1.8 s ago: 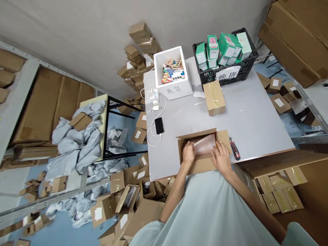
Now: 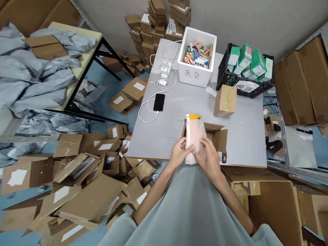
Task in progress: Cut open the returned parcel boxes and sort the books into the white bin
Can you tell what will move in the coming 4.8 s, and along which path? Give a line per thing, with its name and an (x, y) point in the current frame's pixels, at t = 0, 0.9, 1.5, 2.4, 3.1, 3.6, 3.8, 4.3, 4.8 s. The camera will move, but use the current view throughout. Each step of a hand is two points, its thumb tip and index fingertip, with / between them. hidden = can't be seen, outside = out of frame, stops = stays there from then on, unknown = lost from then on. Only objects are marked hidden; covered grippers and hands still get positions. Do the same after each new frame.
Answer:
yellow book: (195, 138) (175, 140) (181, 146) (210, 151) (221, 155) (206, 149) (197, 151) (202, 151) (210, 146)
translucent white foam wrapping sheet: (195, 139) (193, 145) (180, 149) (210, 154) (215, 158) (216, 147) (201, 148) (210, 152) (217, 149)
left hand: (198, 147)/(193, 142) (161, 143)/(166, 137) (167, 146)/(175, 140) (195, 148)/(195, 148) (216, 162)/(211, 160) (220, 169)/(227, 163) (208, 162)/(213, 158) (200, 153)/(193, 142) (195, 143)/(196, 141)
right hand: (194, 151)/(197, 141) (238, 149)/(238, 148) (194, 155)/(194, 152) (221, 157)/(220, 156) (224, 160)/(223, 157) (224, 160)/(215, 155) (214, 155)/(209, 159) (217, 155)/(213, 152) (225, 154)/(220, 152)

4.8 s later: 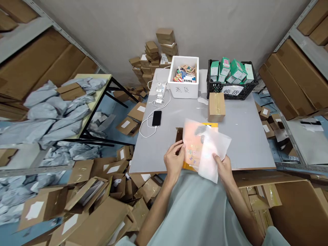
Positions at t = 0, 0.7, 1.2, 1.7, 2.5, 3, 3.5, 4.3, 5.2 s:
yellow book: (198, 147) (200, 140) (195, 148) (193, 153) (206, 163) (206, 157) (203, 153) (161, 158) (202, 153)
translucent white foam wrapping sheet: (206, 148) (210, 142) (214, 147) (216, 153) (187, 146) (201, 146) (214, 147) (192, 142) hidden
left hand: (183, 146)/(185, 145) (199, 157)/(201, 159) (211, 165)/(217, 168) (185, 158)/(189, 156) (193, 159)/(192, 144) (203, 156)/(193, 142) (214, 165)/(207, 148) (153, 155)/(154, 149) (190, 152)/(191, 149)
right hand: (213, 152)/(211, 152) (214, 146)/(212, 145) (211, 151)/(210, 149) (213, 153)/(212, 147) (206, 155)/(202, 152) unknown

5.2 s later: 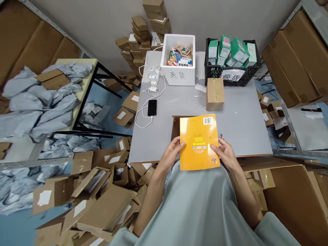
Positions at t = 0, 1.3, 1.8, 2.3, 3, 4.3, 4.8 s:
yellow book: (199, 142) (193, 136) (192, 136) (202, 128) (205, 136) (202, 141) (202, 143)
left hand: (185, 141)/(187, 138) (186, 143)/(183, 135) (185, 143)/(182, 135) (201, 150)/(199, 140) (189, 146)/(192, 140) (192, 149)/(189, 145) (189, 147)/(189, 145)
right hand: (211, 146)/(208, 140) (209, 145)/(209, 137) (208, 141)/(208, 134) (188, 156)/(193, 139) (216, 140)/(211, 140) (215, 146)/(210, 145) (214, 147)/(209, 145)

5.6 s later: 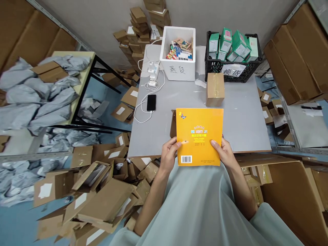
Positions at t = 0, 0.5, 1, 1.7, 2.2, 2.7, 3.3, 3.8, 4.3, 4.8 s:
yellow book: (199, 137) (187, 122) (198, 136) (191, 130) (212, 131) (222, 129) (214, 129) (216, 132) (214, 132) (212, 135)
translucent white foam wrapping sheet: (184, 125) (184, 125) hidden hidden (188, 125) (195, 128) (188, 124) (191, 127) (189, 129) (186, 131)
left hand: (183, 141)/(185, 141) (191, 145)/(192, 139) (181, 134)/(176, 126) (185, 136)/(187, 130) (192, 131)/(191, 125) (192, 127)/(190, 126) (193, 129)/(192, 132) (196, 136)/(194, 131) (198, 140)/(198, 137) (195, 142)/(195, 141)
right hand: (211, 141)/(206, 138) (193, 149)/(195, 132) (211, 135)/(206, 131) (199, 135)/(198, 122) (218, 134)/(217, 131) (228, 134)/(228, 131) (220, 134)/(220, 129) (219, 142)/(217, 135) (221, 143)/(220, 137) (219, 145)/(218, 139)

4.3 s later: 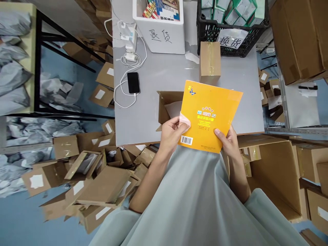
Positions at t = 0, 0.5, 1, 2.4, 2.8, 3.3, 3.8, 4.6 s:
yellow book: (209, 117) (207, 120) (204, 119) (217, 116) (215, 116) (197, 107) (206, 98) (199, 104)
translucent white foam wrapping sheet: (178, 113) (175, 115) (173, 115) (184, 113) (180, 113) (171, 112) stops
left hand: (190, 126)/(189, 122) (186, 129)/(186, 128) (184, 130)/(184, 128) (174, 109)/(178, 108) (180, 109)/(187, 107) (192, 124)/(192, 122) (202, 134)/(204, 115) (191, 125)/(189, 125)
right hand: (216, 129)/(215, 122) (214, 132)/(213, 124) (213, 133)/(211, 123) (224, 125)/(223, 117) (224, 124)/(223, 115) (213, 115)/(219, 106) (192, 123)/(198, 115) (211, 120)/(206, 116)

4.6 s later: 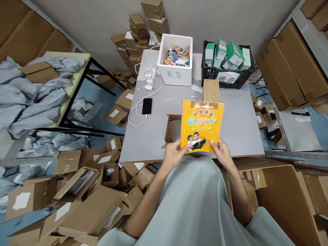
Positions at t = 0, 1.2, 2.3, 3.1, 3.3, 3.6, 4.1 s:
yellow book: (201, 126) (199, 130) (154, 120) (155, 99) (159, 99) (159, 96) (158, 30)
left hand: (193, 144)/(192, 144) (181, 142)/(181, 134) (135, 122)/(146, 124) (148, 110)/(149, 106) (149, 115)/(158, 117) (149, 108)/(155, 108) (144, 54)/(138, 47)
right hand: (211, 140)/(207, 137) (206, 142)/(201, 140) (171, 120)/(175, 123) (161, 107)/(166, 112) (161, 102)/(167, 109) (164, 101)/(171, 111) (169, 53)/(175, 59)

